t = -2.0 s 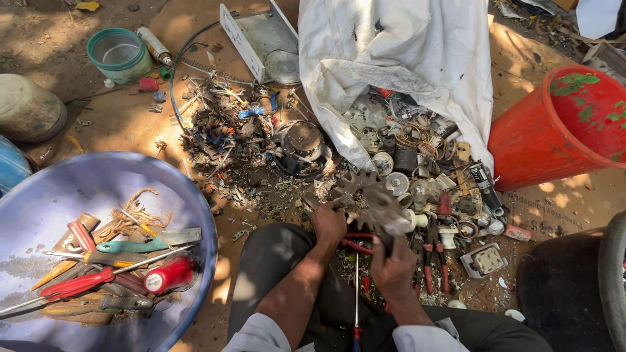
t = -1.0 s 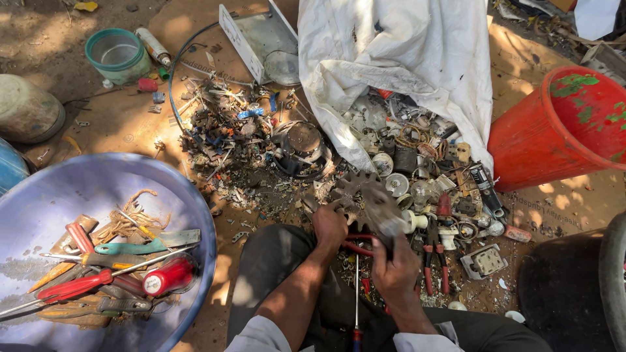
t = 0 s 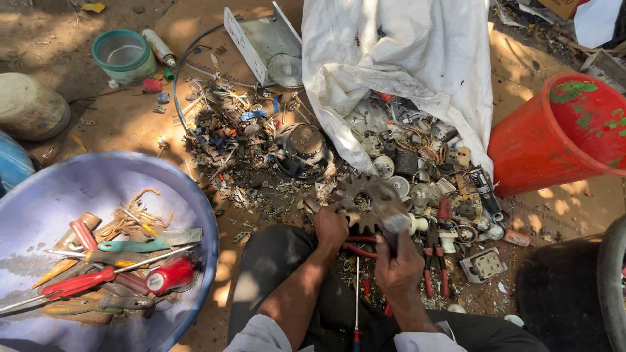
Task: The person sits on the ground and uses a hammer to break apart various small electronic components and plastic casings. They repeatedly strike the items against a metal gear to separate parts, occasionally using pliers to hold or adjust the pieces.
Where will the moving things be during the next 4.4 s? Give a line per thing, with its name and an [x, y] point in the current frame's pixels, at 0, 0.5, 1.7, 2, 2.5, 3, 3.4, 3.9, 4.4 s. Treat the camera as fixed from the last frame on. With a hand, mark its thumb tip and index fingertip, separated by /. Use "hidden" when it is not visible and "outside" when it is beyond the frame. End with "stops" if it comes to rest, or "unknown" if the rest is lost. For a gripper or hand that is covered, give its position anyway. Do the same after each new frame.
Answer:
steel hammer with dark handle: [390, 225] [385, 223] [386, 233] [388, 239] stops
red-handled pliers: [357, 244] [357, 244] [357, 244] [379, 251] [357, 268] [359, 265] [356, 263] stops
small dark metal component: [339, 209] [339, 209] [350, 230] [337, 223] [344, 223] stops
left hand: [341, 210]/[341, 203] [340, 210]/[340, 206] [347, 226]/[353, 220] [333, 215]/[332, 214] [338, 219]/[339, 217] [340, 218]/[338, 219] [343, 214]/[353, 220] [338, 211]/[344, 216] [336, 213]/[345, 217]
right hand: [379, 239]/[399, 222] [375, 236]/[394, 219] [358, 257]/[360, 258] [376, 260]/[381, 265] [351, 292]/[351, 262] [352, 287]/[353, 264] [351, 284]/[354, 273] [346, 279]/[352, 263] [348, 286]/[343, 266]

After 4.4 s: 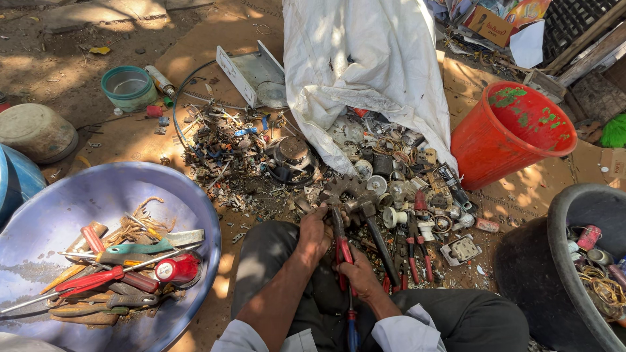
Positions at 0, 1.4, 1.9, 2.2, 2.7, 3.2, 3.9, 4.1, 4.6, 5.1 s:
left hand: [322, 205]/[331, 208] [339, 211]/[339, 207] [332, 218]/[331, 214] [338, 223]/[335, 219] [345, 224]/[345, 219] [352, 214]/[353, 215] [346, 215]/[348, 214] [343, 215]/[345, 213] [337, 217]/[336, 216] [343, 213]/[341, 213]
right hand: [338, 268]/[332, 252] [399, 267]/[395, 255] outside [437, 274]/[429, 266] [396, 290]/[396, 287] [410, 289]/[410, 285] [428, 240]/[430, 237] [435, 236]/[437, 235] [419, 230]/[430, 219] [448, 226]/[461, 217]

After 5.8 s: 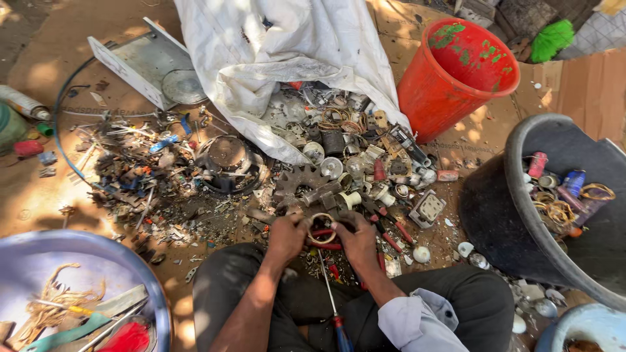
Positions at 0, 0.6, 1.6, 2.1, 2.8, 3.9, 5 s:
steel hammer with dark handle: [341, 223] [340, 218] [326, 217] [319, 219] [326, 218] [370, 222] [337, 228]
round socket ring with brass rim: [322, 229] [295, 213] [297, 215] [295, 215] [301, 221] stops
left hand: [306, 219]/[304, 218] [285, 212]/[282, 218] [287, 212]/[282, 213] [284, 218]/[284, 208] [286, 220]/[273, 214] [287, 220]/[286, 203] [289, 222]/[283, 212]
right hand: [334, 224]/[340, 213] [333, 231]/[337, 232] [323, 228]/[331, 230] [322, 234]/[332, 235] [324, 236]/[333, 243] [367, 245]/[357, 240] [324, 242]/[331, 252]

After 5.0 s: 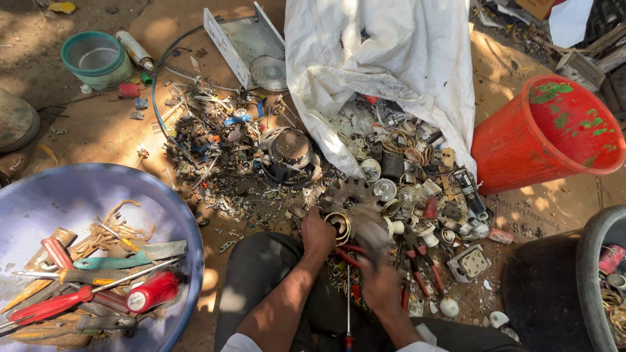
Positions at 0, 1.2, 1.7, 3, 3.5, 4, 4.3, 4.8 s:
steel hammer with dark handle: [372, 244] [399, 238] [371, 236] [353, 236] [395, 256] [386, 243] [387, 237] [387, 237]
round socket ring with brass rim: [336, 227] [340, 228] [342, 225] [336, 225] [340, 229] [349, 236] [352, 247] [362, 252]
left hand: [324, 225]/[321, 213] [328, 222]/[328, 212] [328, 225]/[324, 216] [327, 227]/[318, 217] [324, 229]/[316, 219] [337, 227]/[338, 218] [346, 236]/[351, 230] [354, 240]/[358, 232]
right hand: [356, 255]/[360, 266] [390, 257]/[378, 265] [366, 253]/[370, 269] [351, 253]/[355, 264] [380, 268]/[372, 263] [381, 244]/[396, 238] [368, 239]/[363, 238] [378, 248]/[370, 245]

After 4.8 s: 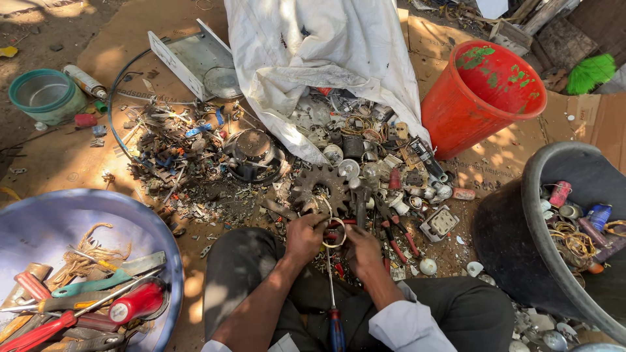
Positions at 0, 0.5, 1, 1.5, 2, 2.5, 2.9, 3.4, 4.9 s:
steel hammer with dark handle: [361, 217] [361, 217] [361, 217] [361, 217] [359, 214] [365, 207] [342, 211] [330, 215] [347, 233]
round socket ring with brass rim: [334, 233] [525, 201] hidden hidden hidden hidden hidden hidden hidden
small silvery lamp holder: [370, 172] [370, 172] [363, 164] [340, 214] [301, 209] [301, 203] [300, 199] [298, 203] [505, 250]
left hand: [323, 222]/[326, 215] [316, 208]/[318, 209] [314, 198]/[310, 204] [351, 231]/[339, 204] [303, 221]/[284, 206] [303, 221]/[288, 200] [302, 219]/[289, 201] [301, 219]/[289, 201] [304, 192]/[300, 188]
right hand: [348, 227]/[341, 226] [494, 212]/[484, 208] [370, 181]/[362, 161] [355, 218]/[338, 230] [353, 221]/[359, 221] [353, 224]/[359, 219] [337, 228]/[343, 229] [327, 227]/[334, 217] [504, 264]/[525, 250]

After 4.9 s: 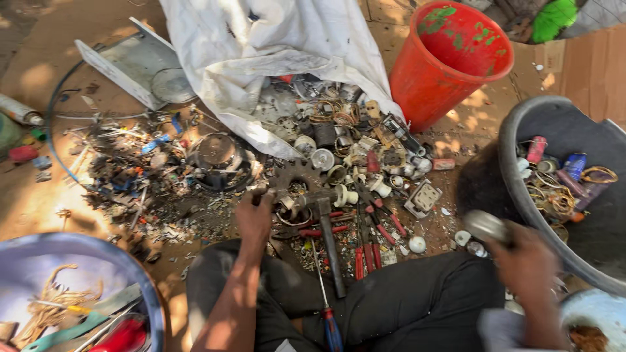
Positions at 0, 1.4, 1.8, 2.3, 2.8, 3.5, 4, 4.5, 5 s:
steel hammer with dark handle: [327, 230] [321, 230] [306, 214] [316, 211] [312, 206] [327, 228] stops
small metal socket insert: [257, 192] [279, 203] [280, 206] [283, 211] [284, 208] [318, 224] hidden hidden hidden
round silver metal cup: [323, 159] [323, 159] [323, 159] [323, 159] [323, 159] [323, 159] [323, 159] [318, 164] [307, 200]
left hand: [274, 195]/[271, 190] [276, 211]/[271, 198] [273, 212]/[271, 199] [271, 209]/[272, 197] [278, 211]/[270, 197] [316, 220]/[318, 220] [289, 195]/[289, 198] [282, 194]/[278, 188] [316, 209]/[307, 193]
right hand: [488, 237]/[507, 220] [313, 223]/[313, 237] [306, 226]/[313, 206] [314, 224]/[317, 215] [310, 222]/[315, 214] [325, 225]/[326, 213] [393, 191]/[391, 190] [326, 161]/[332, 156] [324, 202]/[325, 192]

